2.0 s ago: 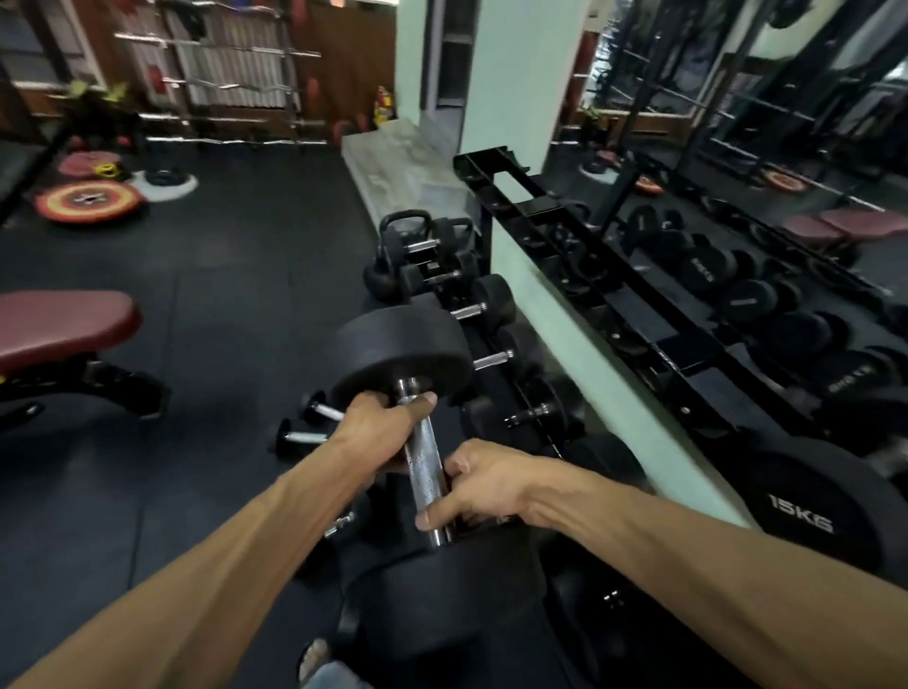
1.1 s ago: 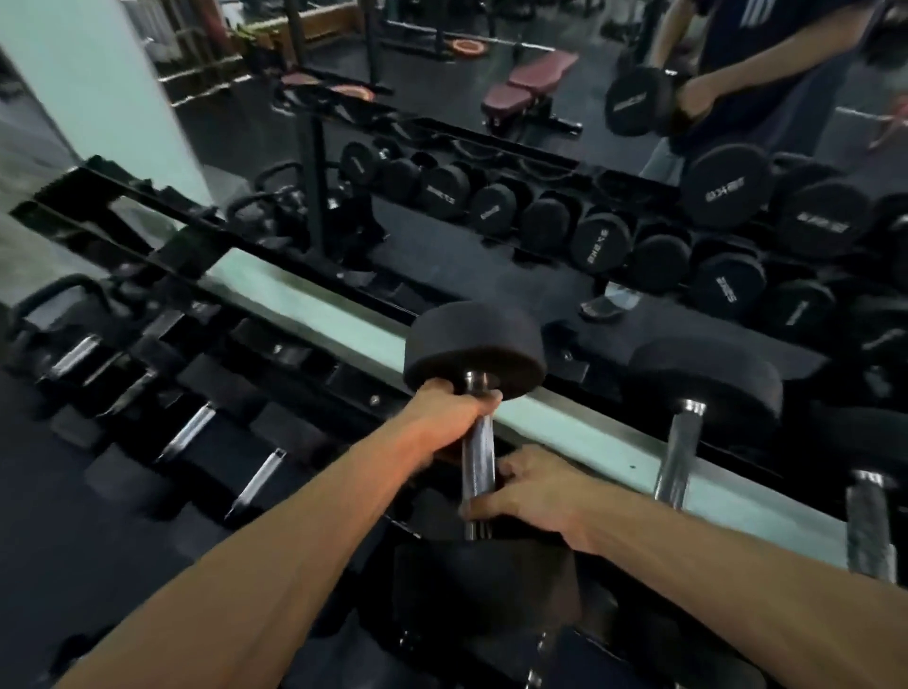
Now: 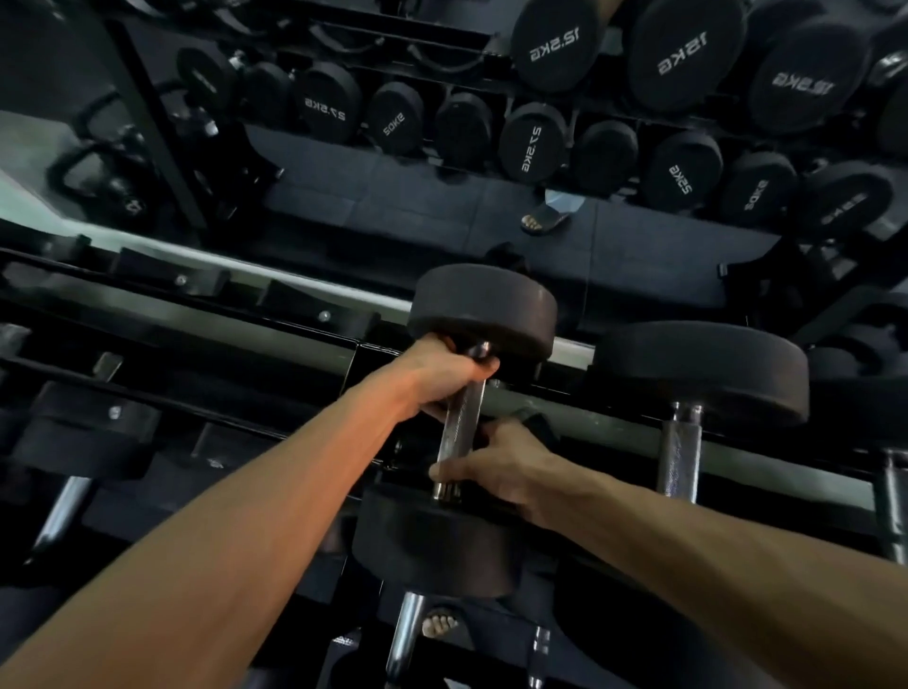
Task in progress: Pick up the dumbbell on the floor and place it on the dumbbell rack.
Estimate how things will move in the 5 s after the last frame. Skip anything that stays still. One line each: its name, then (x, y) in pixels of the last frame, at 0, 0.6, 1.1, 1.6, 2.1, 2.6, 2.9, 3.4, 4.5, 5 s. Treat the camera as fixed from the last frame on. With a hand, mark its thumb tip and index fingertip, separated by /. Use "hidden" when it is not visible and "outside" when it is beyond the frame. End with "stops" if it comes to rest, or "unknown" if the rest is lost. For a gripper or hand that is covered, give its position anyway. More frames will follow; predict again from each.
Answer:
left hand: (501, 364)/(489, 358) (504, 364)/(490, 353) (500, 365)/(489, 356) (428, 394)/(419, 401) outside/(15, 679) unknown
right hand: (430, 471)/(452, 446) (427, 472)/(447, 443) (416, 476)/(442, 441) (443, 437)/(465, 451) outside/(74, 594) unknown

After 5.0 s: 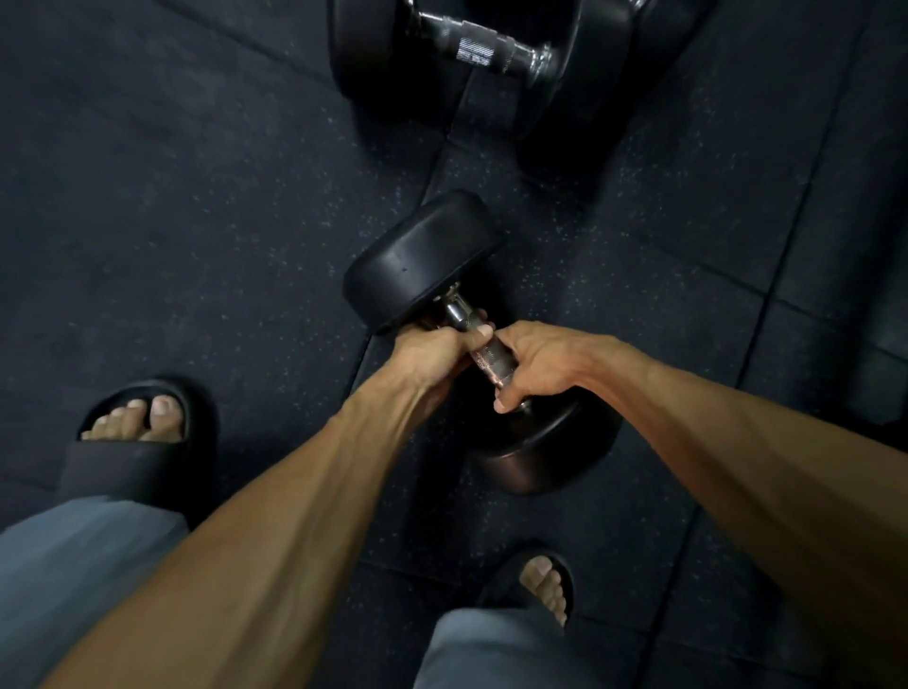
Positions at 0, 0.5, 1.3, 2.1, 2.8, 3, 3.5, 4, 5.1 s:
large glossy black dumbbell: (485, 351) (449, 415) hidden hidden hidden hidden hidden hidden hidden
left hand: (491, 339)/(486, 322) (458, 393)/(444, 369) unknown
right hand: (495, 410)/(491, 373) (456, 490)/(460, 440) unknown

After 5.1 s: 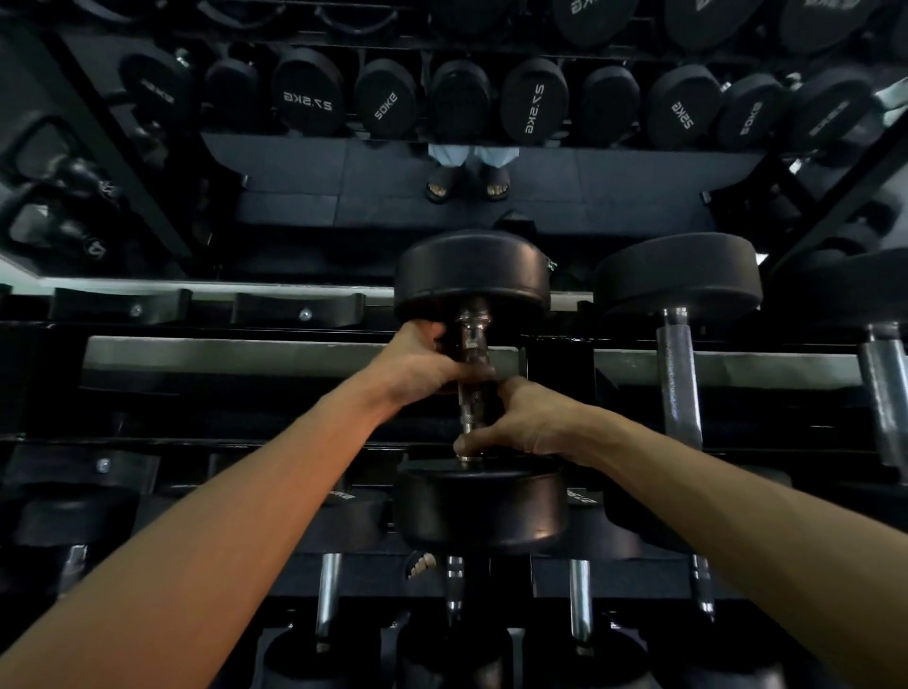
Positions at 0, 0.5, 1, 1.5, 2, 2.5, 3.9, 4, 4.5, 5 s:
left hand: (493, 375)/(481, 340) (435, 373)/(418, 370) (374, 579)/(285, 516) unknown
right hand: (452, 451)/(469, 412) (469, 415)/(494, 380) (376, 558)/(337, 412) unknown

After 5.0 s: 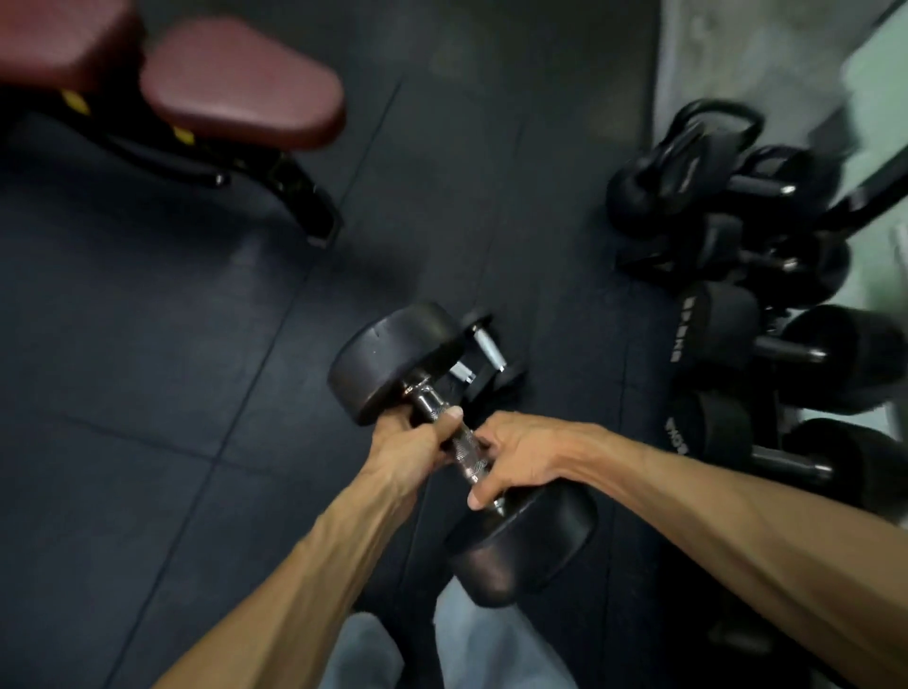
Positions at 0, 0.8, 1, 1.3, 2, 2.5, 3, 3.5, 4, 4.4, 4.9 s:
glossy black dumbbell with contoured handle: (461, 448) outside outside outside outside outside outside outside outside stops
left hand: (457, 414)/(449, 408) outside outside outside outside outside outside outside outside outside (742, 227)/(730, 174)
right hand: (466, 507)/(483, 479) outside outside outside outside outside outside outside outside outside (855, 156)/(898, 89)

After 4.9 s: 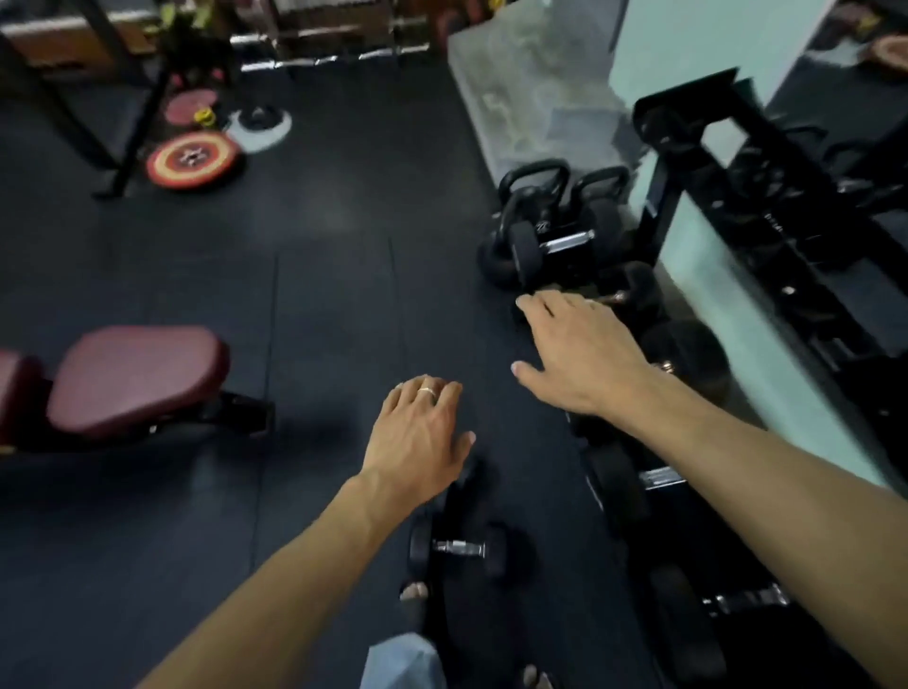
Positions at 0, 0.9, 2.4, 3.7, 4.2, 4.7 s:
glossy black dumbbell with contoured handle: (458, 548) (458, 548) (450, 584) (515, 327) (709, 227) (899, 199)
left hand: (474, 427)/(458, 380) (453, 587)/(435, 576) (455, 576)/(444, 573) (527, 329)/(518, 315) (707, 240)/(705, 231) (893, 212)/(902, 201)
right hand: (510, 363)/(523, 297) (459, 549)/(449, 517) (473, 599)/(468, 588) (521, 386)/(539, 362) (676, 272)/(702, 265) (835, 228)/(856, 236)

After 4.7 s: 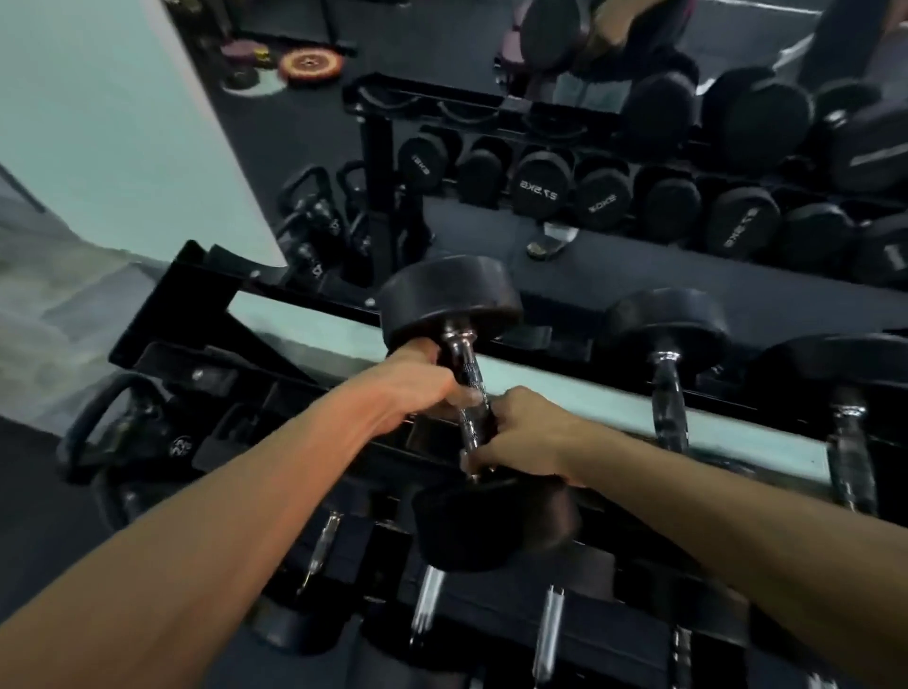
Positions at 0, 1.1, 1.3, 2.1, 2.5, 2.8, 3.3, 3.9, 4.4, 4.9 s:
glossy black dumbbell with contoured handle: (472, 405) (483, 372) (481, 370) (468, 420) (468, 420) hidden hidden hidden hidden hidden
left hand: (477, 404)/(467, 374) (491, 373)/(493, 358) (472, 367)/(462, 353) (220, 562)/(199, 516) outside outside outside outside outside outside
right hand: (458, 467)/(476, 447) (463, 414)/(480, 409) (472, 402)/(487, 401) (265, 538)/(280, 455) outside outside outside outside outside outside

